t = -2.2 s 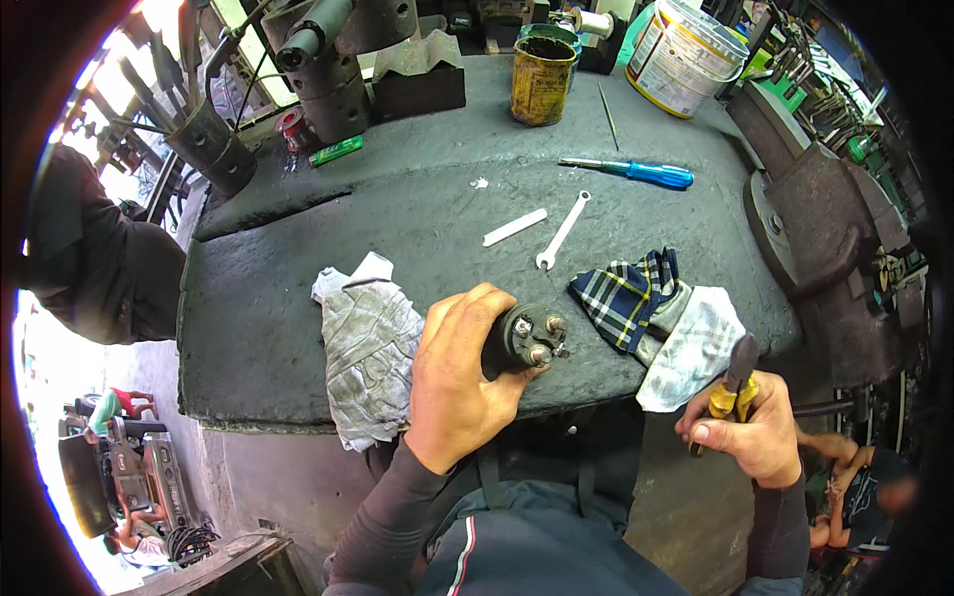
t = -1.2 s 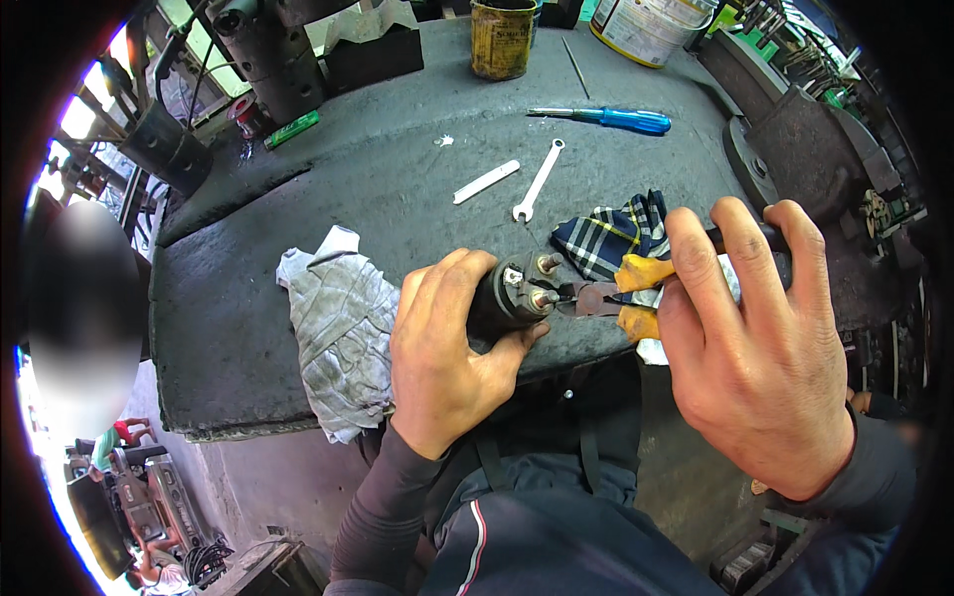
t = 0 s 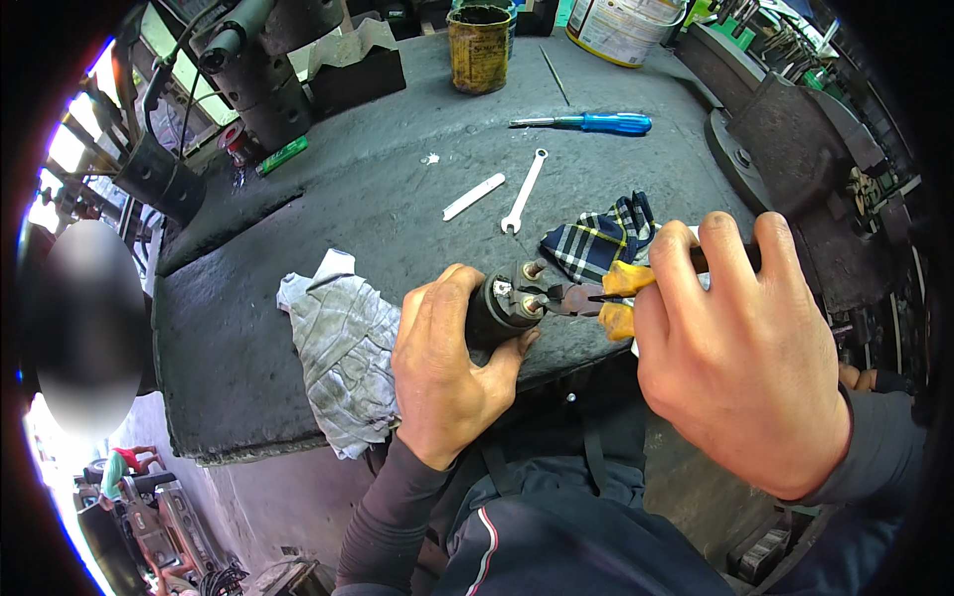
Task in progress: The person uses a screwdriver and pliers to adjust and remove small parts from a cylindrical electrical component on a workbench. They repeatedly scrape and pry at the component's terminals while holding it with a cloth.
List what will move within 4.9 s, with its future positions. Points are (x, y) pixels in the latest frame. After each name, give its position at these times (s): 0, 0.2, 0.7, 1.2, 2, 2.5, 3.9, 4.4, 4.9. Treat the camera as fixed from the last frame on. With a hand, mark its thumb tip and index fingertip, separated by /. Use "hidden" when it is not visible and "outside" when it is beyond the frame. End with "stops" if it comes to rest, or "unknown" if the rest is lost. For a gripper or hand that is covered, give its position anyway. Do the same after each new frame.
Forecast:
black cylindrical starter solenoid: (502, 304) (503, 304) (499, 307) (489, 310) (495, 314) (496, 314) hidden hidden (493, 283)
yellow-handled cutting pliers: (619, 301) (619, 297) (607, 292) (594, 279) (662, 213) (674, 220) stops
left hand: (520, 335)/(481, 281) (521, 336)/(482, 280) (520, 336)/(478, 278) (517, 337)/(473, 278) (496, 351)/(485, 272) (510, 349)/(487, 272) unknown
right hand: (675, 322)/(692, 296) (676, 324)/(692, 296) (671, 327)/(689, 300) (671, 309)/(676, 288) (684, 240)/(688, 216) (650, 143)/(653, 117) (758, 449)/(767, 447) outside (699, 364)/(691, 348)

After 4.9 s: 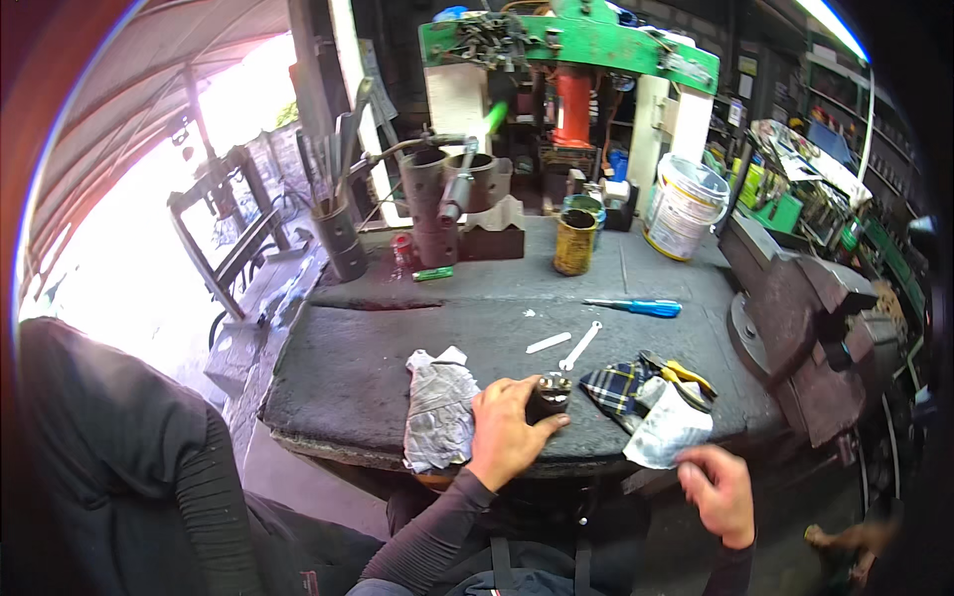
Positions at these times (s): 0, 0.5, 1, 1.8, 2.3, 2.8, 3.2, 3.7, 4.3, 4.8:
black cylindrical starter solenoid: (549, 398) (553, 403) (547, 399) (535, 405) (537, 406) (543, 408) (546, 407) (541, 404) (532, 398) (508, 393)
large soldering iron with black handle: (462, 179) (464, 178) (638, 273) (640, 460) (640, 457) (642, 456) (646, 456) (638, 459) (638, 441) (603, 372)
left hand: (565, 419)/(536, 379) (572, 422)/(544, 382) (563, 425)/(541, 377) (521, 432)/(520, 383) (518, 431)/(527, 383) (516, 433)/(534, 383) (525, 434)/(539, 383) (520, 431)/(533, 381) (528, 425)/(523, 376) (503, 439)/(475, 406)
right hand: (680, 475)/(677, 466) (456, 166)/(454, 203) (659, 354)/(653, 343) (675, 502)/(690, 475) (679, 497)/(695, 469) (682, 494)/(697, 464) (681, 495)/(694, 464) (673, 502)/(684, 476) (687, 483)/(712, 450) (677, 379)/(693, 340)

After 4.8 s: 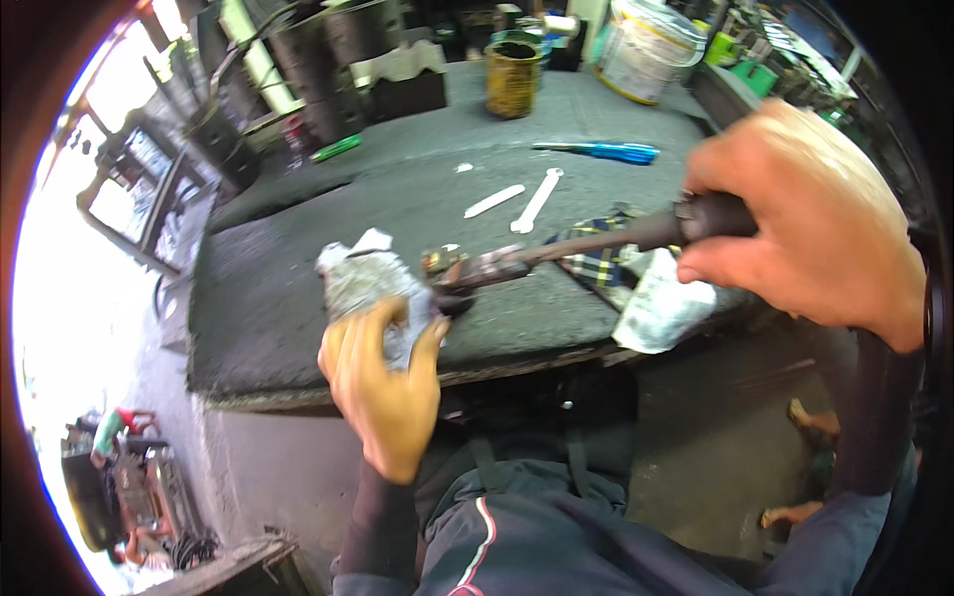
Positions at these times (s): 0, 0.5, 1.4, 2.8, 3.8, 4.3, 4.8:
large soldering iron with black handle: (589, 243) (575, 236) (590, 229) (605, 276) (623, 289) (625, 288) (685, 83)
dark-handled long-nose pliers: hidden hidden (581, 447) (301, 402) (339, 208) (350, 207) (379, 224)
left hand: (452, 342)/(406, 307) (733, 234)/(736, 214) (563, 425)/(573, 437) (276, 428)/(265, 413) (353, 216)/(336, 228) (363, 214)/(346, 226) (419, 230)/(396, 236)
right hand: (698, 250)/(720, 192) (692, 253)/(715, 182) (744, 262)/(755, 172) (740, 334)/(738, 243) (767, 365)/(751, 256) (763, 353)/(748, 254) (747, 176)/(759, 182)

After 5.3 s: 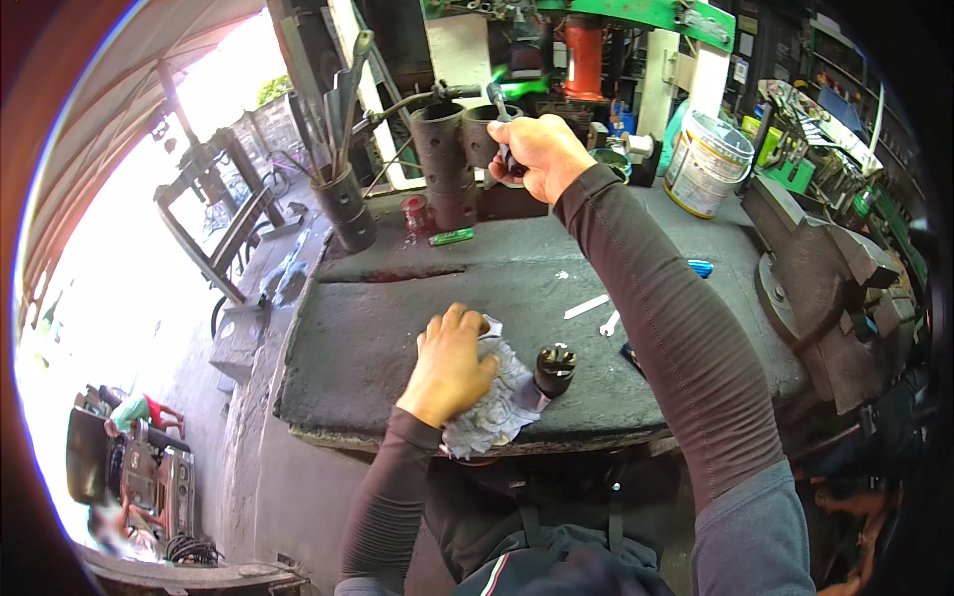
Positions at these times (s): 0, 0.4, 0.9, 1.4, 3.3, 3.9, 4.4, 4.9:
black cylindrical starter solenoid: (555, 371) (559, 367) (576, 365) (551, 366) (511, 414) (518, 406) stops
dark-handled long-nose pliers: (495, 349) (471, 363) (471, 363) (471, 363) (598, 411) (596, 408) (606, 399) (607, 393)
left hand: (479, 356)/(479, 326) (576, 389)/(536, 344) (557, 389)/(554, 326) (535, 381)/(513, 333) (543, 435)/(499, 394) (532, 426)/(517, 386) (524, 433)/(517, 392) (526, 435)/(519, 395)
right hand: (484, 120)/(488, 134) (531, 117)/(531, 144) (784, 272)/(766, 267) (748, 308)/(733, 299) (636, 428)/(646, 411) (643, 425)/(646, 413) (640, 412)/(647, 395) (647, 404)/(649, 388)

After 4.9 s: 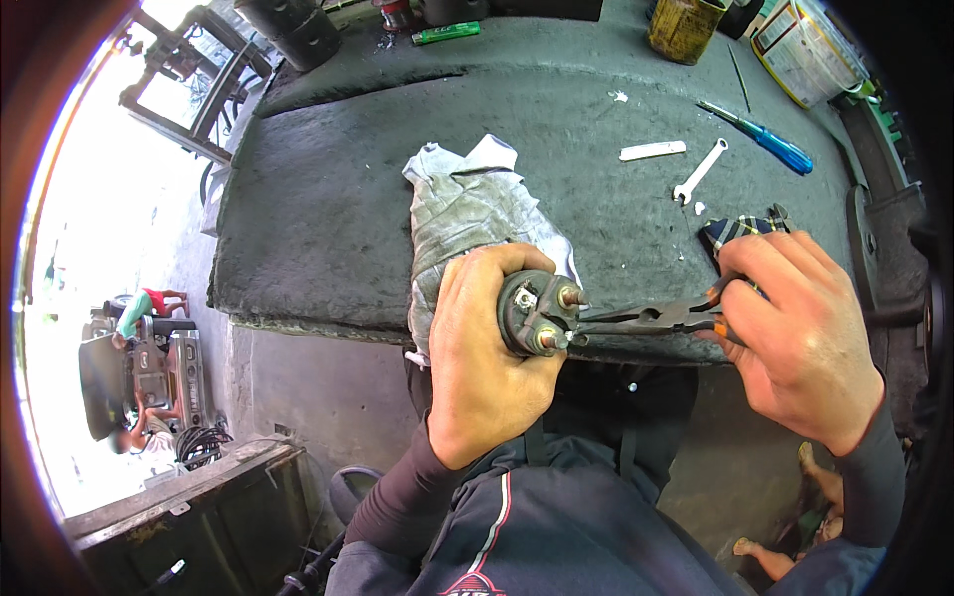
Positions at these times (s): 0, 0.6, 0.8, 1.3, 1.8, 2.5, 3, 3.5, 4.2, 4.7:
black cylindrical starter solenoid: (535, 313) (536, 314) (539, 313) (546, 312) (547, 311) (537, 313) (537, 311) (545, 309) (554, 309) (554, 315)
dark-handled long-nose pliers: (692, 317) (683, 325) (683, 328) (685, 319) (689, 298) (682, 324) (662, 304) (670, 295) (697, 333) (691, 357)
left hand: (538, 334)/(535, 273) (529, 333)/(535, 269) (529, 330)/(536, 267) (536, 330)/(545, 271) (541, 334)/(552, 274) (544, 342)/(555, 282) (546, 351)/(558, 279) (541, 344)/(560, 278) (550, 337)/(557, 272) (534, 342)/(553, 273)
right hand: (728, 336)/(747, 321) (727, 348)/(745, 326) (728, 352)/(745, 331) (745, 337)/(753, 322) (746, 304)/(763, 289) (720, 322)/(735, 309) (695, 287)/(711, 270) (685, 282)/(710, 275) (753, 365)/(763, 338) (753, 391)/(766, 367)

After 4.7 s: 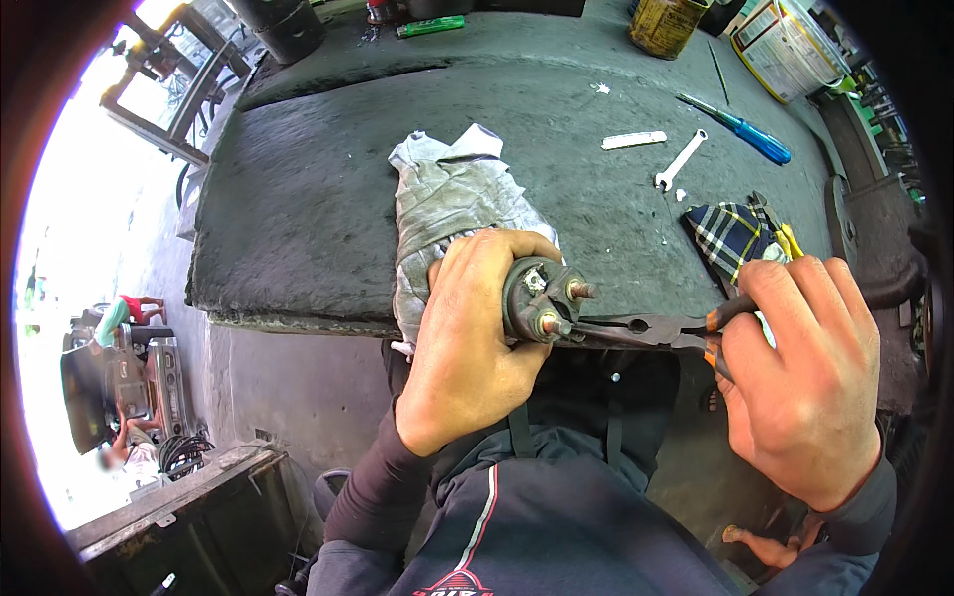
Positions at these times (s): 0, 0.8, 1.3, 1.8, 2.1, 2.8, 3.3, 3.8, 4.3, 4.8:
black cylindrical starter solenoid: (541, 301) (547, 310) (546, 315) (562, 318) (578, 318) (573, 325) (546, 327) (528, 333) (540, 329) (521, 325)
dark-handled long-nose pliers: (684, 334) (683, 354) (679, 343) (677, 351) (693, 356) (688, 343) (707, 335) (660, 351) (656, 355) (808, 240)
left hand: (522, 329)/(541, 258) (530, 332)/(548, 265) (544, 330)/(552, 269) (549, 326)/(558, 269) (549, 337)/(569, 263) (563, 340)/(573, 273) (546, 331)/(551, 276) (536, 344)/(541, 280) (544, 344)/(549, 276) (549, 331)/(527, 275)
right hand: (744, 369)/(756, 343) (741, 378)/(763, 372) (738, 379)/(766, 355) (747, 382)/(778, 365) (749, 390)/(776, 378) (777, 389)/(795, 327) (768, 366)/(800, 337) (728, 372)/(763, 350) (728, 361)/(757, 350) (812, 262)/(833, 275)

